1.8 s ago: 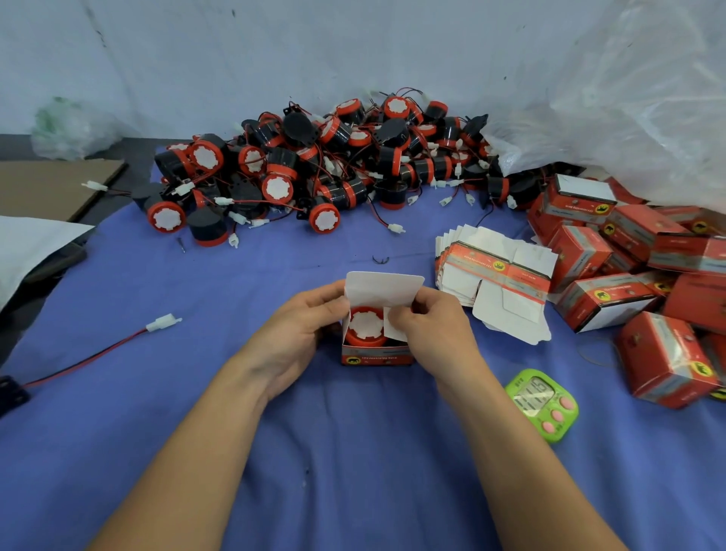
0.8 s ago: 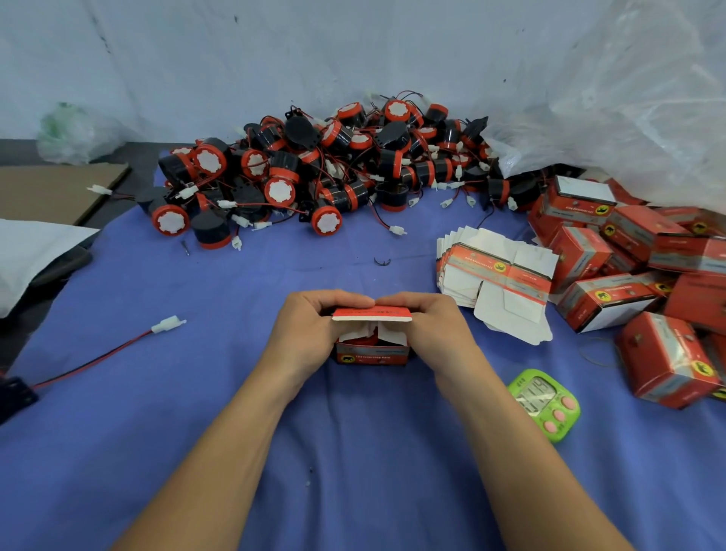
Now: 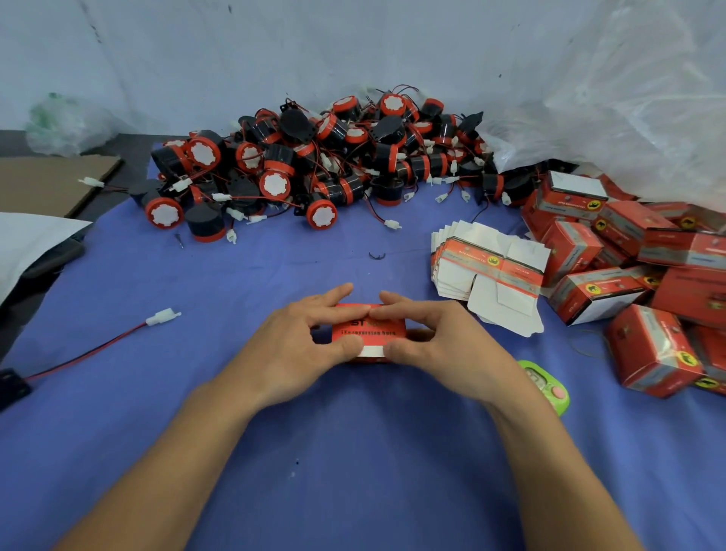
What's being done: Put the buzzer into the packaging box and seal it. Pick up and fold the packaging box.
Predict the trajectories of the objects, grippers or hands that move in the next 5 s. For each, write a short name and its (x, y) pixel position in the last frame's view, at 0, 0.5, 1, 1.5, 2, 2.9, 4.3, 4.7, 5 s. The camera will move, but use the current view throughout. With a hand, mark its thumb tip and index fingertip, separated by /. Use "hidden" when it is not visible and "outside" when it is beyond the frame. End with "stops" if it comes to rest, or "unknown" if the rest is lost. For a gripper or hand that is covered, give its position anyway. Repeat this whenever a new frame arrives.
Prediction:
red cardboard packaging box: (369, 335) (374, 346) (372, 348) (375, 345) (370, 339) outside stops
red cardboard packaging box: (491, 270) (491, 270) (491, 270) (491, 270) (491, 270) (492, 265) (363, 285) (360, 293) (361, 293)
left hand: (363, 344)/(379, 305) (363, 331)/(369, 303) (351, 330)/(371, 309) (366, 328)/(381, 297) (380, 364)/(372, 294) (350, 330)/(350, 278) (303, 291)/(323, 280) (340, 314)/(349, 301) (353, 331)/(364, 291)
right hand: (384, 345)/(366, 312) (389, 329)/(368, 312) (386, 337)/(372, 318) (389, 335)/(383, 283) (393, 352)/(380, 306) (459, 315)/(487, 255) (408, 302)/(400, 285) (367, 308)/(375, 285) (346, 329)/(373, 260)

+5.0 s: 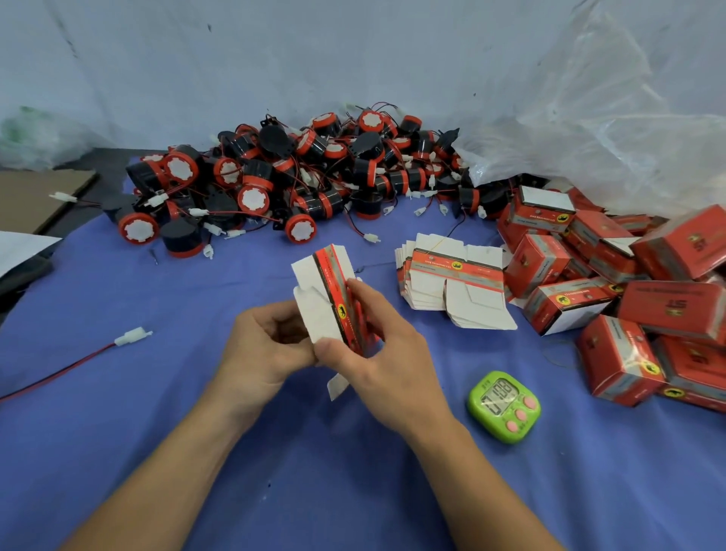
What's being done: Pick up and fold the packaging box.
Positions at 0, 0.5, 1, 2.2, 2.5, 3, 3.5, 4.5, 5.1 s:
red cardboard packaging box: (335, 309) (330, 307) (333, 303) (334, 331) (329, 330) (332, 334) (333, 333) (326, 350) (334, 366)
left hand: (328, 347)/(338, 306) (320, 341)/(325, 342) (296, 319)/(313, 289) (286, 307)/(322, 316) (280, 303)/(320, 302) (309, 325)/(330, 299) (302, 315)/(314, 279) (312, 349)/(334, 309) (331, 336)/(343, 337)
right hand: (320, 345)/(349, 275) (333, 345)/(311, 302) (354, 320)/(363, 318) (362, 312)/(378, 347) (352, 321)/(379, 323) (360, 324)/(345, 327) (368, 291)/(327, 300) (339, 326)/(319, 318) (370, 343)/(345, 342)

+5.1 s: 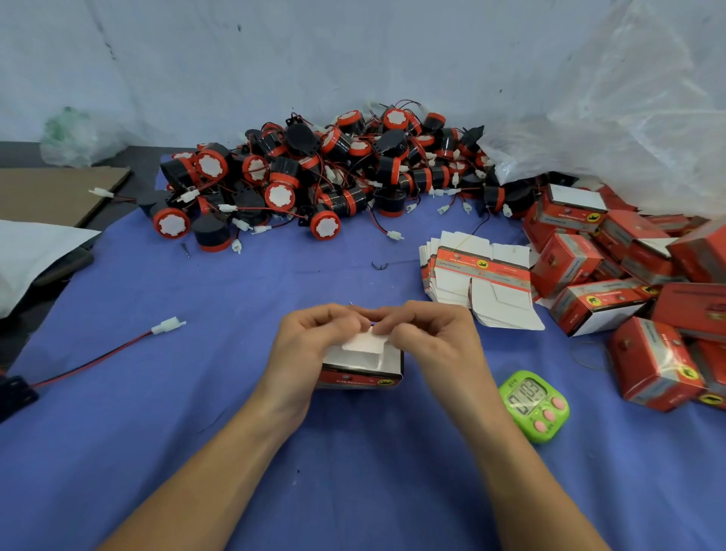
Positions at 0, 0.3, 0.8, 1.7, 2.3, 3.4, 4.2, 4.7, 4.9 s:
red cardboard packaging box: (361, 359) (363, 355) (360, 355) (370, 331) (357, 333) (370, 329) (396, 307) (361, 323) (358, 323)
left hand: (359, 330)/(371, 332) (364, 335)/(366, 319) (351, 333)/(364, 315) (348, 314)/(356, 283) (344, 348)/(358, 314) (357, 375)/(355, 364) (351, 358)/(339, 251) (349, 341)/(356, 282) (353, 331)/(355, 275)
right hand: (397, 338)/(373, 336) (385, 341)/(373, 318) (378, 342)/(365, 319) (389, 347)/(375, 294) (378, 346)/(368, 334) (379, 355)/(370, 311) (430, 302)/(412, 302) (368, 344)/(374, 306) (368, 347)/(356, 318)

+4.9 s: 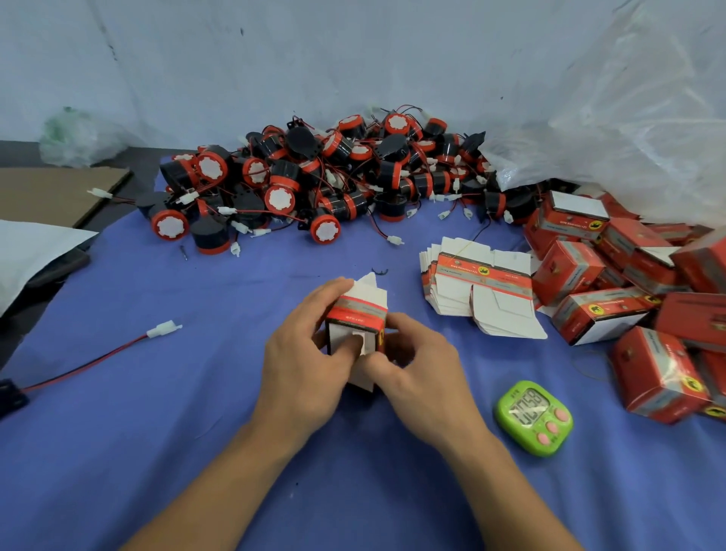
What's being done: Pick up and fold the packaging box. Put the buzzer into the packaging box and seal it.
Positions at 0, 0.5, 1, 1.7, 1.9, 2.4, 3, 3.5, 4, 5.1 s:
red cardboard packaging box: (357, 329) (371, 335) (372, 333) (384, 324) (378, 322) (354, 325) (331, 319) (336, 320) (324, 328) (355, 333)
red and black buzzer: (326, 228) (326, 228) (326, 228) (326, 228) (326, 228) (326, 228) (315, 228) (376, 231) (386, 344) (344, 320)
left hand: (352, 337)/(354, 281) (354, 308)/(355, 276) (349, 307)/(365, 280) (349, 321)/(349, 274) (336, 319)/(340, 271) (315, 302)/(308, 256) (286, 271)/(294, 270) (300, 278)/(312, 282) (281, 283)/(295, 298) (322, 288)/(346, 274)
right hand: (367, 355)/(355, 325) (387, 347)/(365, 319) (381, 340)/(363, 298) (364, 373)/(343, 346) (351, 366)/(334, 340) (393, 282)/(369, 253) (321, 240)/(316, 214) (365, 208)/(389, 190) (416, 302)/(415, 321) (364, 335)/(334, 290)

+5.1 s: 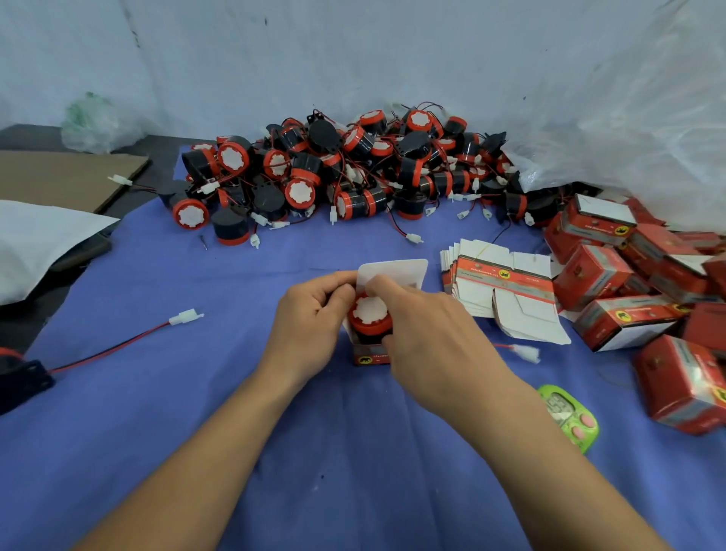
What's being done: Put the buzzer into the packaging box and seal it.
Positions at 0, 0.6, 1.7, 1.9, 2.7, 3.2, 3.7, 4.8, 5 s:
red cardboard packaging box: (380, 329) (391, 336) (378, 316) (376, 314) (377, 304) (376, 305) (376, 306) (393, 322) (392, 321)
red and black buzzer: (370, 316) (378, 327) (371, 306) (366, 308) (369, 305) (368, 307) (367, 310) (388, 317) (388, 317)
left hand: (348, 283)/(375, 269) (347, 282)/(379, 276) (387, 340)/(383, 352) (388, 339)/(393, 343) (394, 329)/(396, 324) (392, 333)/(398, 327) (377, 328)/(398, 329) (369, 296)/(399, 279) (371, 297)/(393, 290)
right hand: (389, 331)/(361, 286) (417, 301)/(421, 297) (484, 345)/(457, 314) (441, 324)/(437, 313) (407, 320)/(387, 313) (405, 315)/(386, 308) (392, 331)/(378, 332) (419, 298)/(410, 292) (420, 303)/(409, 301)

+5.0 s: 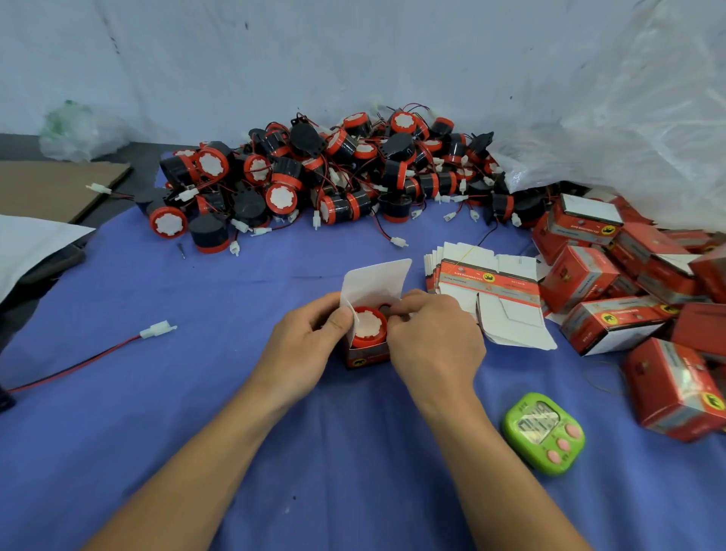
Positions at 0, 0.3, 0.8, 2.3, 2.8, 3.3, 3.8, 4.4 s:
red cardboard packaging box: (371, 329) (373, 334) (377, 331) (362, 340) (363, 351) (359, 360) stops
red and black buzzer: (366, 326) (372, 332) (374, 330) (352, 338) (353, 354) hidden hidden hidden
left hand: (347, 306)/(371, 297) (353, 306)/(371, 306) (358, 317)/(373, 290) (350, 319)/(353, 299) (350, 331)/(364, 311) (326, 369)/(369, 328) (355, 371)/(369, 323) (344, 362)/(361, 335)
right hand: (400, 310)/(390, 308) (406, 319)/(387, 334) (396, 310)/(407, 293) (396, 318)/(388, 308) (377, 332)/(366, 317) (391, 343)/(355, 325) (373, 394)/(379, 311) (376, 360)/(366, 340)

